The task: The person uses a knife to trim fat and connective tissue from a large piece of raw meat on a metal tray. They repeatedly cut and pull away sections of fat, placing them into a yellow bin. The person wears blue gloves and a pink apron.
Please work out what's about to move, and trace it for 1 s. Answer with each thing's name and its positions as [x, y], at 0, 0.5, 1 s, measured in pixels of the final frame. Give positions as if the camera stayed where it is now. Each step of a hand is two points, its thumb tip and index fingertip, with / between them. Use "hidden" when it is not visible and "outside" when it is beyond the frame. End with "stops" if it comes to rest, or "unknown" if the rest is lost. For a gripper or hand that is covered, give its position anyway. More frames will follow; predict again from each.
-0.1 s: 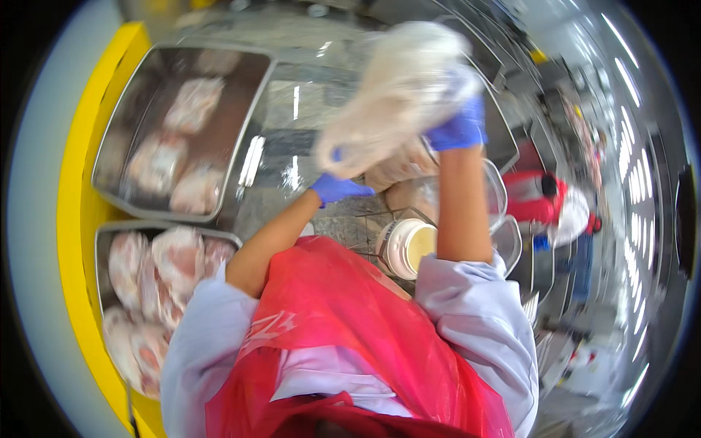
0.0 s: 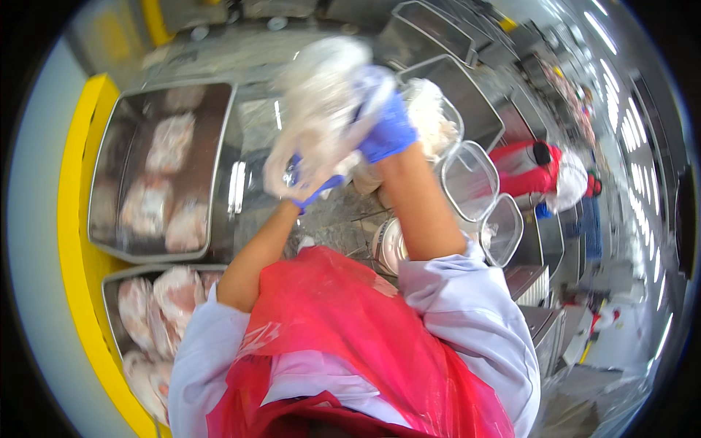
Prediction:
bunch of crumpled clear plastic wrap: [323, 109] [436, 83] [493, 81]
left hand: [337, 178]/[329, 146] [357, 85]/[370, 90] [509, 4]/[516, 13]
right hand: [362, 72]/[343, 68] [490, 69]/[481, 57] [543, 83]/[549, 76]

